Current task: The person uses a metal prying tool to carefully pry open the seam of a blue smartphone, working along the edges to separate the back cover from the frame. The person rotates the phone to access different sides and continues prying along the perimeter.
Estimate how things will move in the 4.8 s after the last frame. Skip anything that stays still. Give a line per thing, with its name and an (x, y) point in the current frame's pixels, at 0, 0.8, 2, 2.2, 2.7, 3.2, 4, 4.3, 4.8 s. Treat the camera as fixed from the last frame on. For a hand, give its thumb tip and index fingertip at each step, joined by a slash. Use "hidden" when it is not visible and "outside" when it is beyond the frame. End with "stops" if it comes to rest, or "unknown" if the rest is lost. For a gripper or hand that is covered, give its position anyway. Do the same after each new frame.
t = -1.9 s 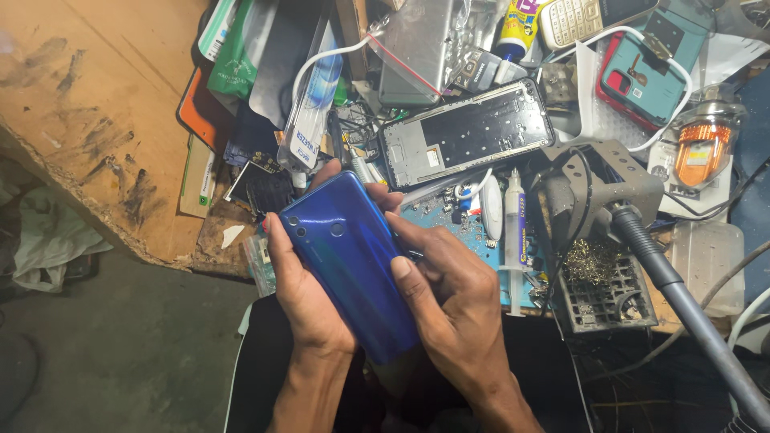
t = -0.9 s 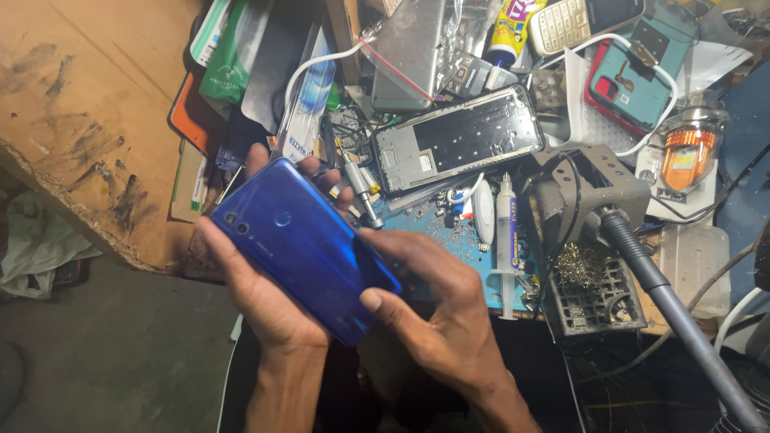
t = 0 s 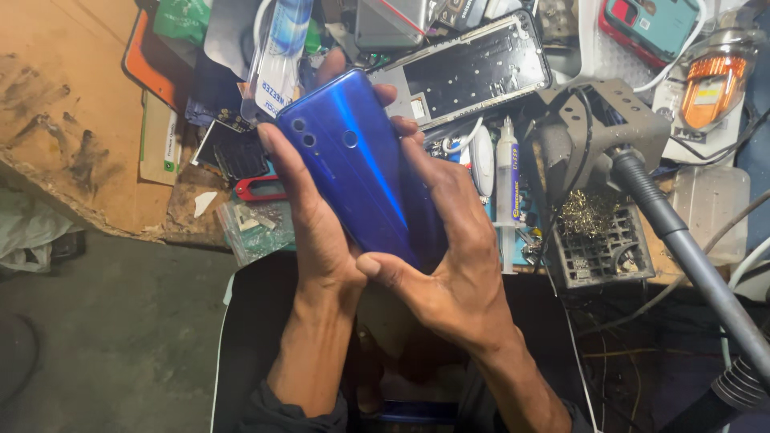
blue smartphone: (363, 174) (340, 237) (303, 254) (308, 253) (315, 236) (297, 229) (307, 242) (309, 243) (321, 233)
metal tweezers: hidden hidden (437, 181) (466, 214) (460, 232) (501, 232) (415, 216) (399, 206) (346, 74)
left hand: (257, 139)/(337, 71) (227, 185)/(329, 122) (192, 189)/(286, 139) (188, 189)/(301, 142) (269, 188)/(305, 145) (235, 176)/(286, 150) (254, 189)/(297, 165) (259, 188)/(302, 163) (284, 176)/(303, 164)
right hand: (360, 264)/(409, 144) (387, 249)/(400, 217) (413, 211)/(400, 184) (477, 209)/(421, 231) (455, 241)/(423, 235) (454, 239)/(465, 203) (400, 250)/(414, 244) (393, 229)/(403, 229) (353, 98)/(361, 99)

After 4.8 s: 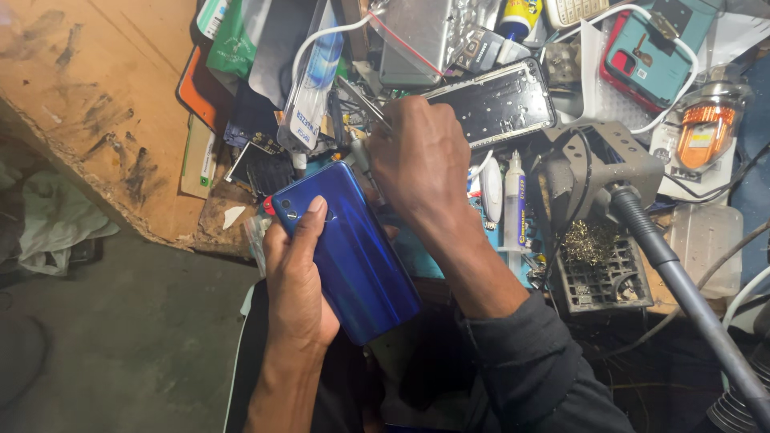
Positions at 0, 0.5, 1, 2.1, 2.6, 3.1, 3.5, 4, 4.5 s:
blue smartphone: (346, 253) (350, 257) (367, 267) (333, 215) (324, 205) (318, 212) (319, 215) stops
metal tweezers: (374, 111) (479, 222) (480, 261) (496, 285) (500, 275) (518, 275) (518, 269) (521, 263) (520, 260)
left hand: (317, 199)/(332, 189) (338, 213)/(355, 187) (397, 265)/(373, 190) (287, 204)/(302, 162) (330, 209)/(328, 177) (322, 222)/(315, 188) (323, 226)/(320, 196) (327, 232)/(331, 203) (330, 231)/(333, 202)
right hand: (380, 131)/(386, 132) (476, 203)/(427, 228) (453, 259)/(449, 256) (456, 277)/(447, 254) (460, 267)/(454, 248) (464, 255)/(472, 249) (466, 250)/(472, 249) (466, 246)/(471, 246) (466, 245)/(469, 242)

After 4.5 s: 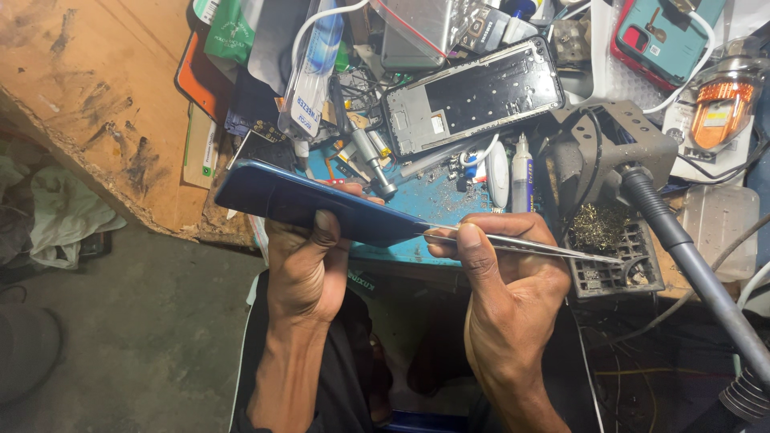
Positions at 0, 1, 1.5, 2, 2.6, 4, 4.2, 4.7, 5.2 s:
left hand: (327, 217)/(332, 188) (321, 221)/(321, 193) (322, 220)/(310, 189) (324, 222)/(331, 193) stops
right hand: (469, 230)/(472, 228) (454, 237)/(461, 234) (458, 234)/(462, 231) (465, 225)/(464, 225) (474, 225)/(467, 228) (482, 222)/(481, 224) (478, 221)/(478, 224) (487, 225)/(486, 227) (494, 228)/(491, 227)

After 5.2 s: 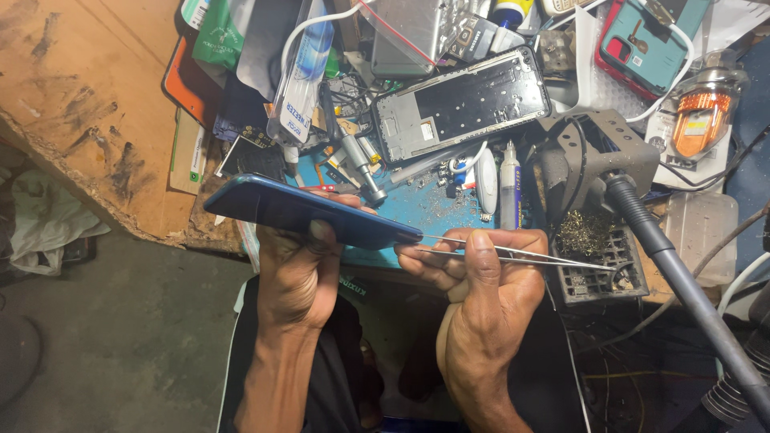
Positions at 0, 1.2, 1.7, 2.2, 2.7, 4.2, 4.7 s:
blue smartphone: (310, 213) (304, 209) (285, 212) (293, 211) (298, 207) (294, 205) (292, 203)
metal tweezers: (515, 255) (502, 245) (484, 254) (490, 251) (488, 249) stops
left hand: (324, 228)/(325, 196) (308, 219)/(311, 193) (279, 231)/(272, 204) (292, 225)/(289, 194) (293, 214)/(297, 190) (288, 209)/(290, 185) (283, 208)/(292, 183)
right hand: (484, 234)/(481, 233) (466, 229)/(458, 233) (458, 244)/(448, 246) (461, 237)/(449, 243) (466, 236)/(454, 238) (445, 233)/(446, 229) (438, 237)/(445, 232)

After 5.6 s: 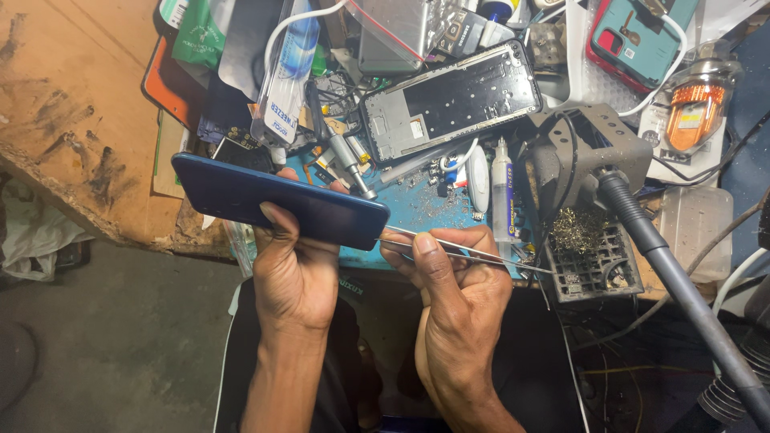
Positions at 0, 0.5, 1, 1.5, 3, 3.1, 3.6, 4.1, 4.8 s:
blue smartphone: (280, 202) (281, 201) (280, 200) (283, 199) (293, 212) (294, 223) (304, 225) stops
metal tweezers: (469, 254) (470, 255) (473, 256) (487, 261) (504, 253) (505, 251) (508, 251) (510, 256) (513, 259)
left hand: (269, 209)/(278, 176) (266, 207)/(274, 174) (264, 207)/(273, 174) (273, 203)/(278, 175) (296, 234)/(306, 197) (266, 260)/(310, 199) (318, 251)/(338, 213) (329, 255)/(344, 218) (333, 253)/(346, 220)
right hand: (425, 239)/(428, 237) (422, 239)/(425, 238) (420, 241)/(427, 241) (429, 245)/(441, 247) (448, 229)/(456, 230) (448, 228)/(455, 229) (450, 227)/(460, 228) (450, 231)/(460, 229) (447, 234)/(458, 232)

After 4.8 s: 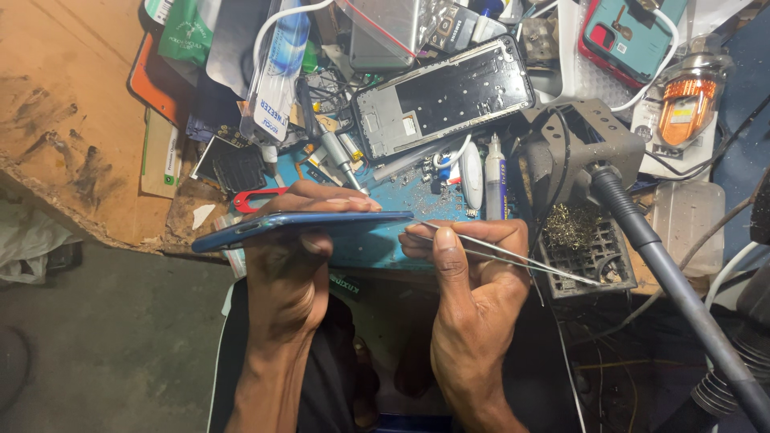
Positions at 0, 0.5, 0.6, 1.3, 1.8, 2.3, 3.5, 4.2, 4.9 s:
blue smartphone: (300, 225) (297, 224) (295, 223) (295, 213) (296, 205) (305, 207) (310, 211) (322, 214) (323, 213)
metal tweezers: (508, 255) (506, 259) (505, 261) (511, 260) (504, 271) (507, 259) (515, 276) (513, 283) (516, 283)
left hand: (326, 252)/(338, 218) (316, 248)/(334, 215) (316, 248)/(329, 207) (305, 239)/(299, 197) (197, 220)/(262, 206) (231, 203)/(252, 203) (214, 233)/(277, 190) (233, 237)/(272, 211) (261, 233)/(272, 208)

